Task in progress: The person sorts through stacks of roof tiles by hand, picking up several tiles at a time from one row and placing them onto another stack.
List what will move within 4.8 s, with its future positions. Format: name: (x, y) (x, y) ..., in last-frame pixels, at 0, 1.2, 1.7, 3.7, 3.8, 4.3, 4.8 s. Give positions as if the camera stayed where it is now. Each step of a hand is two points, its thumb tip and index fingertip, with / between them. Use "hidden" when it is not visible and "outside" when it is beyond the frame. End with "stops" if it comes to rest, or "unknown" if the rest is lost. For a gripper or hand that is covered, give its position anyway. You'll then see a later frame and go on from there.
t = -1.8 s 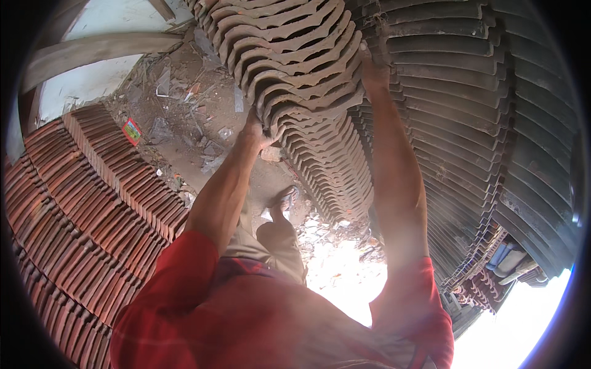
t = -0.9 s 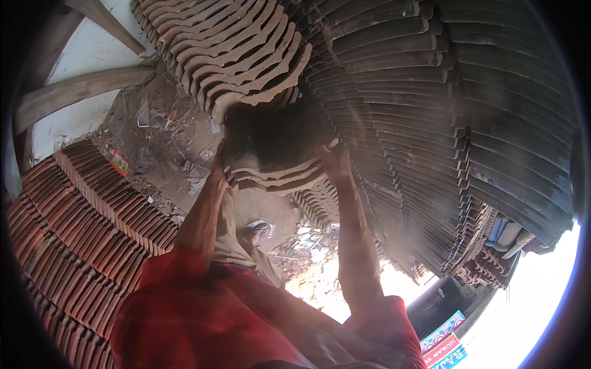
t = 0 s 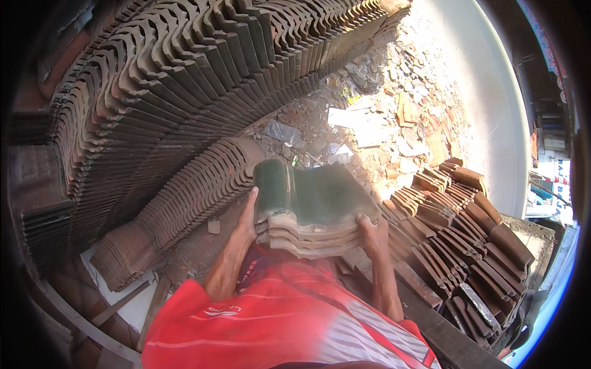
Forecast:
bunch of green-glazed roof tiles: (312, 208) outside outside stops
left hand: (253, 188)/(265, 191) (297, 41)/(304, 32) (272, 35)/(267, 24) (293, 251)/(295, 255) (283, 267)/(289, 263) (262, 287)/(269, 283) (166, 273)/(174, 268)
right hand: (361, 216)/(360, 212) outside outside (256, 113)/(262, 109) (246, 135)/(245, 134) (202, 164)/(209, 161) (108, 229)/(112, 211)

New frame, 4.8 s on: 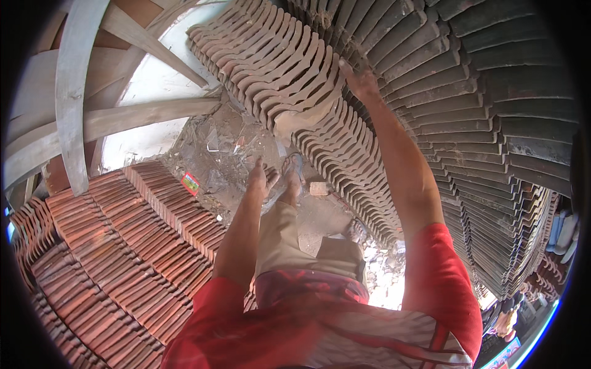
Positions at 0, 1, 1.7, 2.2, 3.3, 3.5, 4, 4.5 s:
bunch of green-glazed roof tiles: (305, 100) (313, 151) (356, 315) (392, 349) (483, 318) (497, 303) (513, 282) (514, 271)
left hand: (258, 157)/(267, 164) (257, 157)/(265, 158) (350, 269)/(337, 259) (404, 317)/(390, 311) (471, 303)/(470, 303) (479, 296)/(480, 295) (488, 284)/(490, 280) (486, 276)/(490, 272)
right hand: (341, 64)/(362, 68) (345, 153)/(348, 144) (354, 334)/(352, 327) (383, 360)/(379, 354) (489, 325)/(490, 321) (511, 305)/(511, 300) (531, 276)/(532, 266) (530, 270)/(531, 257)

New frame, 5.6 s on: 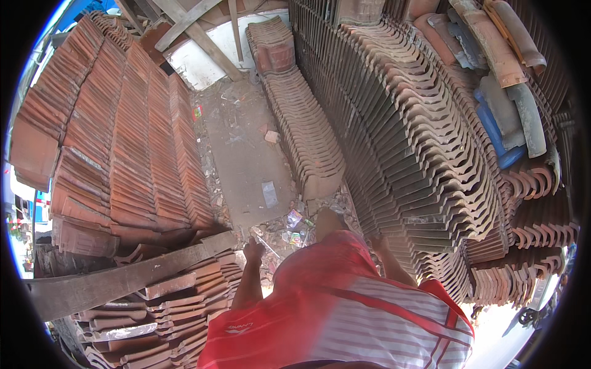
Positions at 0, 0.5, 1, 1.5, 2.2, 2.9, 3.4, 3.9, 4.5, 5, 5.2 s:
bunch of green-glazed roof tiles: (275, 55) (275, 55) (275, 55) (275, 55) (275, 55) (268, 55) (263, 64) (240, 120) (267, 258) (399, 301) (436, 304)
left hand: (258, 244)/(253, 241) (236, 237)/(233, 242) (190, 172)/(196, 177) (194, 95)/(196, 98) (253, 47)/(248, 52) (248, 66)/(253, 71) (250, 64)/(253, 71) (260, 105)/(252, 115) (302, 226)/(293, 231) (400, 258)/(381, 280) (389, 279)/(386, 285)
right hand: (368, 236)/(369, 237) (330, 183)/(335, 184) (286, 109)/(289, 113) (271, 169)/(275, 173) (279, 44)/(290, 52) (280, 42)/(293, 50) (277, 60)/(286, 69) (229, 141)/(228, 150) (236, 280)/(231, 290) (372, 334)/(367, 342) (439, 325)/(436, 336)

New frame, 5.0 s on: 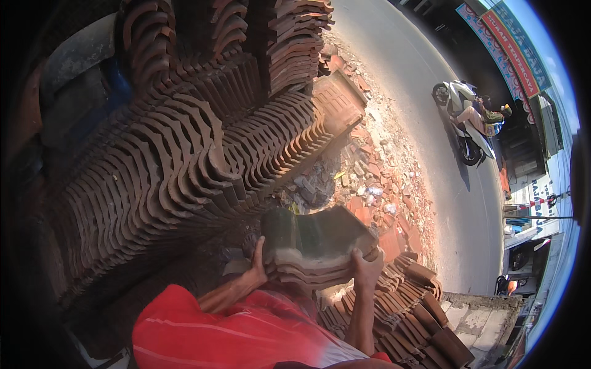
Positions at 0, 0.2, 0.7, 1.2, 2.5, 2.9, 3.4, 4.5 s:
bunch of green-glazed roof tiles: (316, 247) (322, 188) (274, 113) (242, 112) (227, 237) (227, 237) hidden hidden
left hand: (263, 234)/(291, 244) (289, 231)/(298, 226) (289, 174)/(285, 164) (242, 186)/(246, 174) (311, 339)/(313, 336) (311, 328)/(313, 321) (291, 348)/(293, 342) outside
right hand: (357, 250)/(366, 248) (353, 170)/(366, 164) (259, 102)/(265, 88) (226, 90)/(226, 92) (288, 213)/(295, 212) (218, 239)/(224, 235) (214, 252)/(208, 250) (191, 307)/(197, 304)

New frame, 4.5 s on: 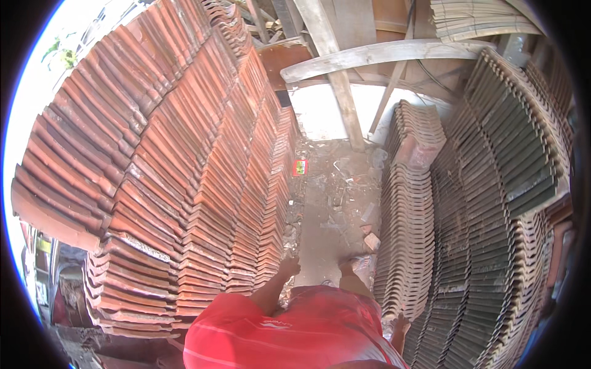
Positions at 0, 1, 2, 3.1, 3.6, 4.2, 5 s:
bunch of green-glazed roof tiles: (420, 148) (420, 148) (416, 155) (395, 233) (357, 344) outside hidden
left hand: (301, 264)/(299, 262) (377, 149)/(373, 157) (390, 154)/(395, 161) (406, 197)/(397, 203) (405, 318)/(394, 314) outside outside
right hand: (401, 312)/(397, 315) (423, 211)/(421, 219) (437, 139)/(441, 149) (383, 257)/(378, 268) (324, 356)/(318, 353) outside unknown

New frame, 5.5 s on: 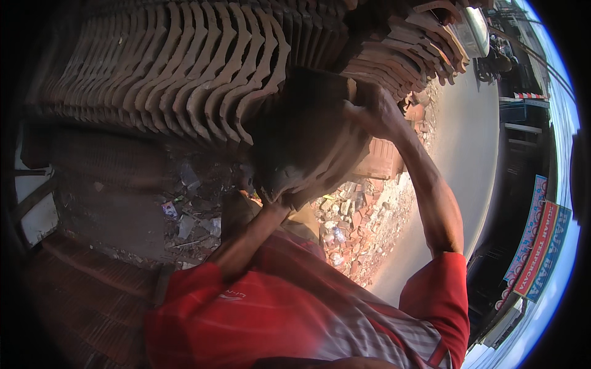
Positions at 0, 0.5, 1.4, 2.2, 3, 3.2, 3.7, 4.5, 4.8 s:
bunch of green-glazed roof tiles: (309, 138) (279, 105) (283, 86) (315, 87) (293, 100) (287, 96) (271, 109) (298, 89) (298, 93)
left hand: (279, 166)/(293, 160) (256, 155)/(267, 149) (253, 137)/(256, 126) (213, 308)/(219, 306) (176, 202)/(182, 203) (222, 157)/(241, 164) (257, 138)/(276, 134) (182, 188)/(187, 191) (174, 264)/(178, 261)
right hand: (346, 105)/(347, 93) (304, 49)/(311, 45) (311, 30)/(309, 40) (330, 119)/(297, 117) (322, 95)/(311, 88) (312, 89)/(308, 81) (301, 92)/(295, 83) (306, 87)/(291, 82) (344, 77)/(348, 52)

